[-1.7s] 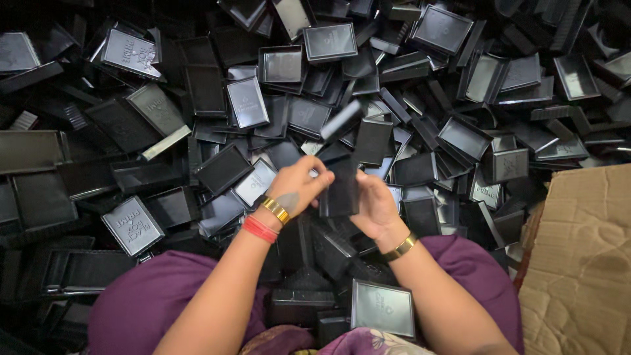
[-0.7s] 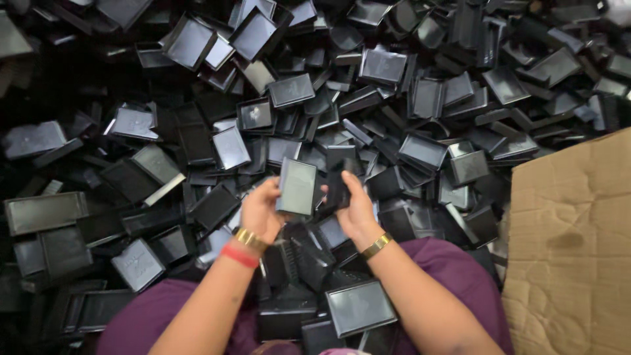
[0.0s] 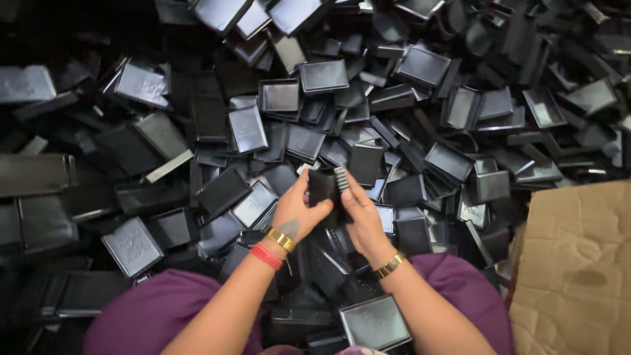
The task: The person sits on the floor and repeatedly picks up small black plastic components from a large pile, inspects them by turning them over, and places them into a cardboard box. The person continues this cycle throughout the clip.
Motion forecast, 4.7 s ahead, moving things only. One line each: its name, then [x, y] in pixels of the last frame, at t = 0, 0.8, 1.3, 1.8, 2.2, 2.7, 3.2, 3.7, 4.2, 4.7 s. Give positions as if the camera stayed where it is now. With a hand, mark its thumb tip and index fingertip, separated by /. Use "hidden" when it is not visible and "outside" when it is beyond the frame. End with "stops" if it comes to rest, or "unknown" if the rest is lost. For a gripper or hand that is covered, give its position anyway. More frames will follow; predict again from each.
black plastic case half: [341, 187] [331, 213] [388, 322] stops
glossy black plastic lid: [321, 187] [328, 210] hidden hidden hidden hidden hidden hidden hidden hidden
black plastic tray piece: hidden hidden [330, 180] [327, 182] [408, 146] hidden hidden hidden hidden hidden
glossy black plastic lid: hidden hidden hidden hidden [290, 182] [316, 192] [319, 188] [316, 185] [319, 188] [318, 190]
ribbed black plastic case half: hidden hidden hidden hidden [340, 198] [345, 194] [331, 188] stops
left hand: [328, 204]/[307, 170] [332, 197]/[321, 192] [245, 189]/[227, 163] [281, 184]/[281, 168] [304, 216]/[292, 178] [317, 203]/[311, 176] [322, 193]/[322, 172] [318, 185]/[318, 176] [319, 189]/[313, 166] [320, 190]/[310, 163]
right hand: [345, 192]/[340, 171] [354, 203]/[338, 198] [354, 196]/[374, 170] [340, 204]/[337, 187] [400, 171]/[416, 163] [358, 187]/[363, 183] [331, 211]/[339, 175] [326, 215]/[333, 176] [328, 212]/[332, 180] [333, 206]/[332, 180]

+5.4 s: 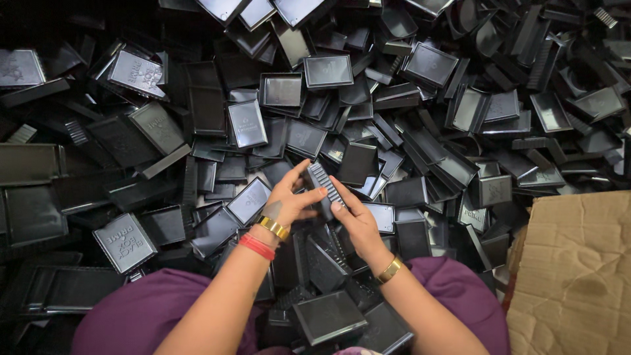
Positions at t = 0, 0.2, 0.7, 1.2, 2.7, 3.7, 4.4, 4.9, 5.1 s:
ribbed black plastic case half: [326, 186] [325, 185] [328, 314] stops
glossy black plastic lid: hidden hidden hidden hidden hidden [287, 163] [323, 177] [325, 188] [354, 219]
ribbed black plastic case half: hidden hidden hidden hidden [365, 180] [367, 164] [339, 185] [329, 181] [358, 216]
left hand: [322, 190]/[306, 162] [316, 183]/[308, 169] [327, 205]/[330, 192] [301, 200]/[307, 178] [286, 178]/[291, 168] [295, 181]/[277, 156] [329, 203]/[313, 146] [326, 182]/[310, 163] [348, 215]/[345, 204]
right hand: [331, 209]/[331, 181] [324, 220]/[333, 188] [381, 177]/[361, 180] [336, 201]/[336, 189] [359, 199]/[370, 174] [359, 185]/[371, 160] [353, 199]/[348, 178] [342, 204]/[344, 180] [397, 186]/[364, 176]

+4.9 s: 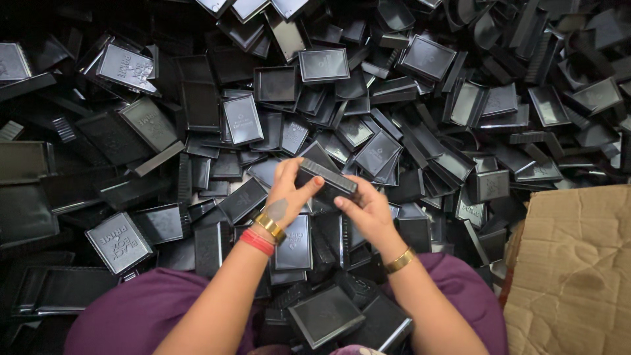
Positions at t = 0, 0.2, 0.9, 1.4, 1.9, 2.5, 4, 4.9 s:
glossy black plastic lid: [323, 184] [353, 216] hidden hidden hidden hidden hidden hidden
ribbed black plastic case half: [327, 177] [357, 213] [376, 301] [376, 301] [376, 301] [376, 301] [376, 301] hidden
black plastic tray piece: hidden hidden hidden [266, 167] [298, 184] [324, 178] hidden hidden
bunch of black plastic cases: hidden hidden hidden hidden hidden hidden [345, 222] [402, 210]
left hand: [324, 178]/[307, 159] [346, 212]/[343, 201] [272, 211]/[247, 174] [269, 158]/[254, 140] [305, 181]/[277, 166] [333, 179]/[305, 142] [337, 268]/[330, 210] [397, 209]/[408, 201]
right hand: [341, 201]/[342, 177] [397, 182]/[363, 172] [340, 190]/[328, 184] [341, 191]/[333, 184] [332, 195]/[330, 185] [351, 210]/[346, 188] [361, 227]/[360, 216] [305, 252]/[328, 206]

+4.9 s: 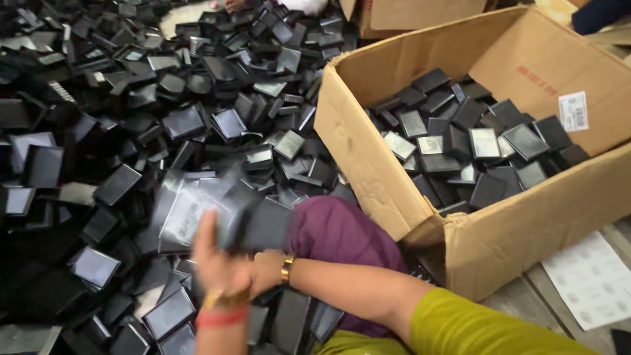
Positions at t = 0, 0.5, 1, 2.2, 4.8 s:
left hand: [208, 218]/[217, 207] [275, 277]/[256, 240] outside/[229, 335] [226, 314]/[216, 291] [256, 281]/[226, 264]
right hand: [237, 304]/[230, 259] [267, 347]/[249, 295] [260, 336]/[249, 293] [277, 268]/[268, 237] [283, 311]/[273, 275]

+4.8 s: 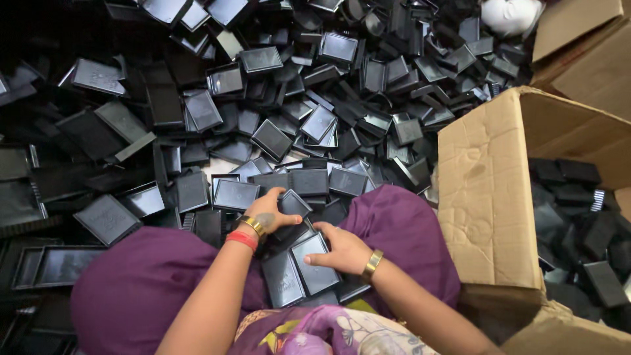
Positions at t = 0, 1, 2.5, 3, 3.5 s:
closed black plastic case: [314, 263] hidden [618, 284] hidden hidden
left hand: [299, 222]/[282, 190] [405, 196]/[406, 186] unknown
right hand: [310, 263]/[316, 228] [424, 177]/[433, 166] [582, 343]/outside outside outside

